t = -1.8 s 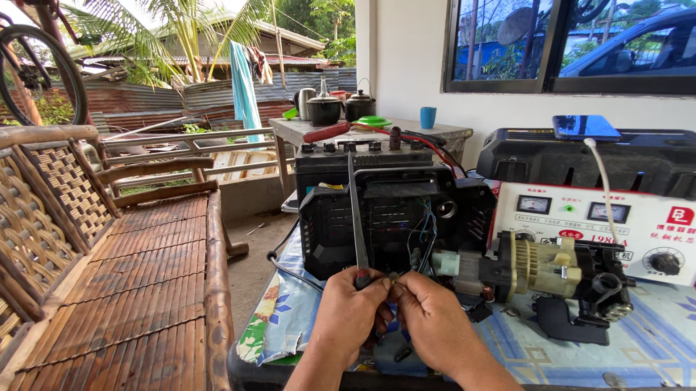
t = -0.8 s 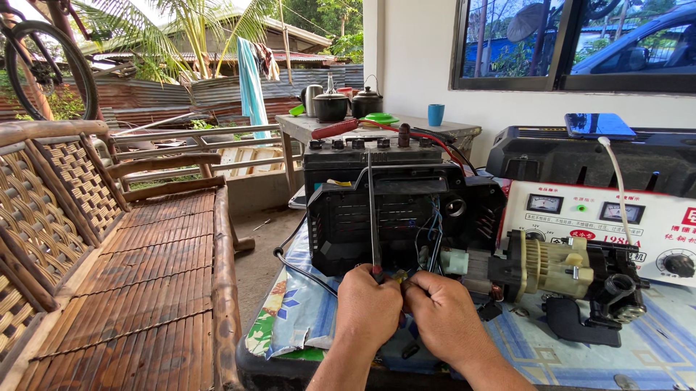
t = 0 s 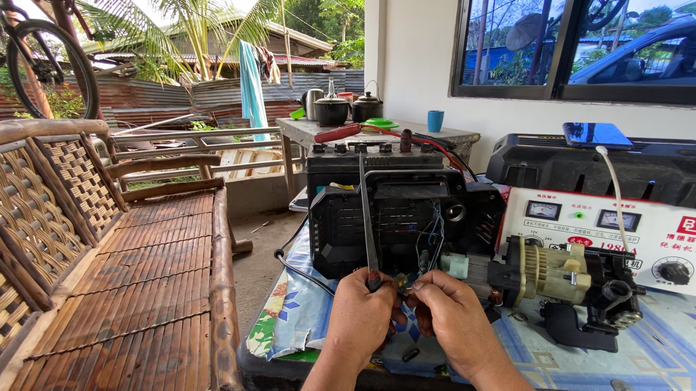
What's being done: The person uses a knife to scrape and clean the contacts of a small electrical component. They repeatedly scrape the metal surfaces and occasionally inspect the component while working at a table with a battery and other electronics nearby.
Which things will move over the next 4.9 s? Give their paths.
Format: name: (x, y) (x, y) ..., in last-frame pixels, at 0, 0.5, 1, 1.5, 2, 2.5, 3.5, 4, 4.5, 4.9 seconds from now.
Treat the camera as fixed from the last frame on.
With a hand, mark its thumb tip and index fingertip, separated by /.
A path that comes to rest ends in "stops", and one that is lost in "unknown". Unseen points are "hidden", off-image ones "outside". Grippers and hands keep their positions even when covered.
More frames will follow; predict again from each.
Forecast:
long knife with dark red handle: (370, 248) (368, 248) (370, 248) (369, 248) (372, 248) (363, 247) (364, 248) (366, 245) (354, 247) (342, 247)
left hand: (389, 288)/(398, 290) (389, 287)/(397, 290) (392, 287)/(398, 290) (393, 286)/(398, 289) (409, 283)/(399, 289) (385, 285)/(389, 292) (390, 284)/(394, 291) (383, 283)/(383, 292) (374, 282)/(376, 288) (370, 274)/(374, 280)
right hand: (423, 287)/(409, 296) (423, 296)/(405, 296) (408, 290)/(400, 293) (408, 289)/(396, 288) (404, 294)/(396, 282) (396, 296)/(393, 289) (401, 295)/(398, 308) (405, 293)/(396, 305) (408, 298)/(402, 311) (406, 297)/(405, 311)

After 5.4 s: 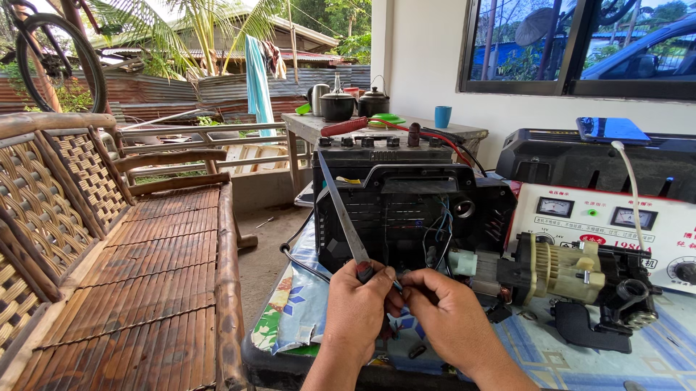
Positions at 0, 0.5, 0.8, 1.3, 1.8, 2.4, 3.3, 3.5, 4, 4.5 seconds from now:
long knife with dark red handle: (355, 241) (364, 240) (369, 238) (362, 240) (339, 241) (362, 241) (364, 239) (363, 238) (367, 235) (347, 237)
left hand: (390, 267)/(390, 275) (397, 272)/(400, 276) (397, 275)/(400, 281) (383, 266)/(383, 270) (380, 259)/(381, 263) (404, 273)/(402, 268) (400, 276)/(407, 276) (397, 276)/(401, 272) (397, 273)/(400, 273) (385, 269)/(388, 265)
right hand: (405, 289)/(397, 289) (414, 280)/(409, 290) (409, 281)/(401, 304) (414, 287)/(413, 312) (413, 275)/(413, 300) (413, 279)/(405, 277) (409, 284)/(406, 278) (412, 288)/(406, 280) (401, 287)/(409, 294) (413, 277)/(409, 290)

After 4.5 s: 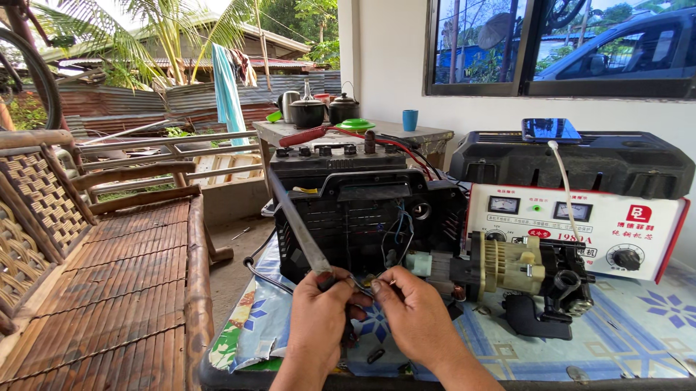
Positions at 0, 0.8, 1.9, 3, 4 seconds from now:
long knife with dark red handle: (310, 250) (311, 250) (332, 243) (409, 272) (393, 260)
small wired electrical component: (369, 286) (361, 286) (374, 277) (390, 264) (392, 262)
left hand: (348, 279)/(351, 275) (351, 281)/(352, 275) (364, 280)/(367, 284) (399, 289)/(375, 262) (383, 274)/(387, 281)
right hand: (375, 285)/(372, 298) (374, 293)/(360, 286) (379, 288)/(380, 294) (405, 268)/(393, 262) (402, 265)/(389, 262)

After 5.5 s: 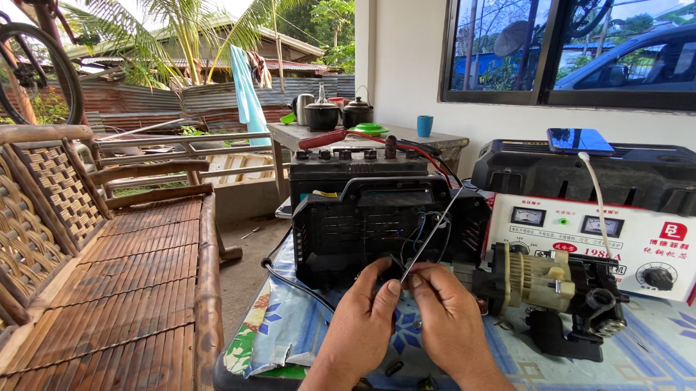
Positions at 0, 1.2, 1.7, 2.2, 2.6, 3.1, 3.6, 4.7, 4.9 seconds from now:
long knife with dark red handle: (408, 272) (408, 273) (401, 267) (406, 273) (408, 277) (406, 276) (398, 269) (368, 263) (357, 262)
small wired electrical component: (407, 278) (411, 276) (403, 277) (405, 277) (398, 272) (398, 276) (403, 279) (396, 290) (390, 290)
left hand: (396, 279)/(390, 268) (394, 279)/(406, 305) (387, 274)/(402, 279) (394, 282)/(402, 278) (403, 297)/(393, 274) (402, 294)/(399, 288) (390, 288)/(385, 307) (387, 290)/(389, 300) (380, 285)/(386, 294)
right hand: (418, 281)/(407, 277) (425, 271)/(412, 273) (412, 280)/(401, 275) (415, 274)/(399, 276) (412, 282)/(399, 271) (407, 283)/(395, 283) (412, 279)/(409, 286) (410, 288)/(405, 312) (406, 293)/(392, 305)

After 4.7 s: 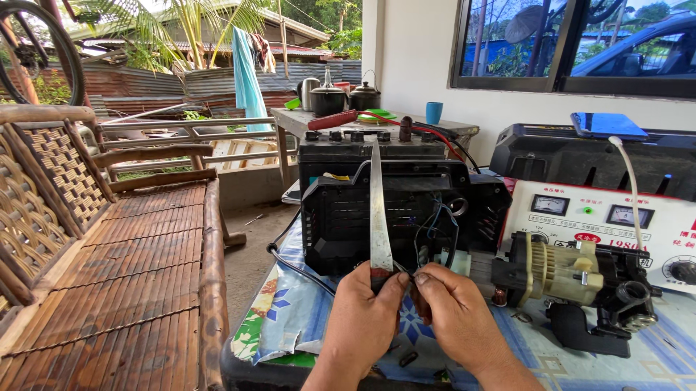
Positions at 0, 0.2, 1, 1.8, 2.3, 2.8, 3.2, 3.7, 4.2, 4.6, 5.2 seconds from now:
long knife with dark red handle: (381, 250) (369, 248) (362, 244) (412, 260) (416, 263) (416, 267) (417, 264) (411, 259) (407, 264) (360, 247) (369, 249)
small wired electrical component: (409, 278) (403, 278) (396, 281) (416, 276) (422, 267) (427, 264) (425, 267) (417, 275) (417, 272) (397, 284) (397, 286)
left hand: (401, 278)/(402, 288) (393, 272)/(399, 282) (388, 269)/(392, 283) (413, 292)/(404, 305) (411, 296)/(405, 314) (416, 295)/(406, 305) (418, 293)/(410, 300) (410, 292)/(409, 301) (411, 291)/(406, 298) (389, 270)/(388, 283) (392, 273)/(392, 288)
right hand: (423, 276)/(418, 301) (419, 282)/(404, 294) (400, 291)/(392, 292) (424, 269)/(414, 275) (429, 265)/(421, 267) (435, 259)/(433, 258) (430, 267)/(428, 265) (418, 276)/(419, 277) (421, 276)/(419, 272) (403, 291)/(396, 291) (409, 295)/(395, 285)

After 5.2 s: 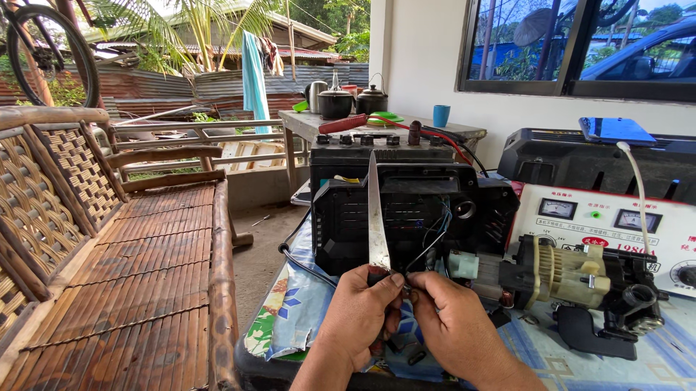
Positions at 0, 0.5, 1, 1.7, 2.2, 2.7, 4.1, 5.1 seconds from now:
long knife with dark red handle: (378, 250) (376, 248) (413, 256) (436, 269) (420, 260) (423, 260) (402, 254) (421, 260)
small wired electrical component: (406, 287) (407, 287) (420, 270) (429, 268) (430, 267) (430, 268) (416, 275) (430, 268)
left hand: (402, 273)/(401, 288) (399, 272)/(403, 282) (420, 288)/(414, 301) (434, 283)/(418, 255) (418, 281)/(419, 287) (421, 282)/(414, 301) (403, 275)/(405, 269) (418, 290)/(413, 305)
right hand: (417, 295)/(404, 285) (417, 292)/(406, 287) (431, 276)/(424, 278) (436, 271)/(426, 260) (439, 269)/(431, 262) (438, 268)/(431, 261) (426, 277)/(419, 274) (436, 269)/(426, 273)

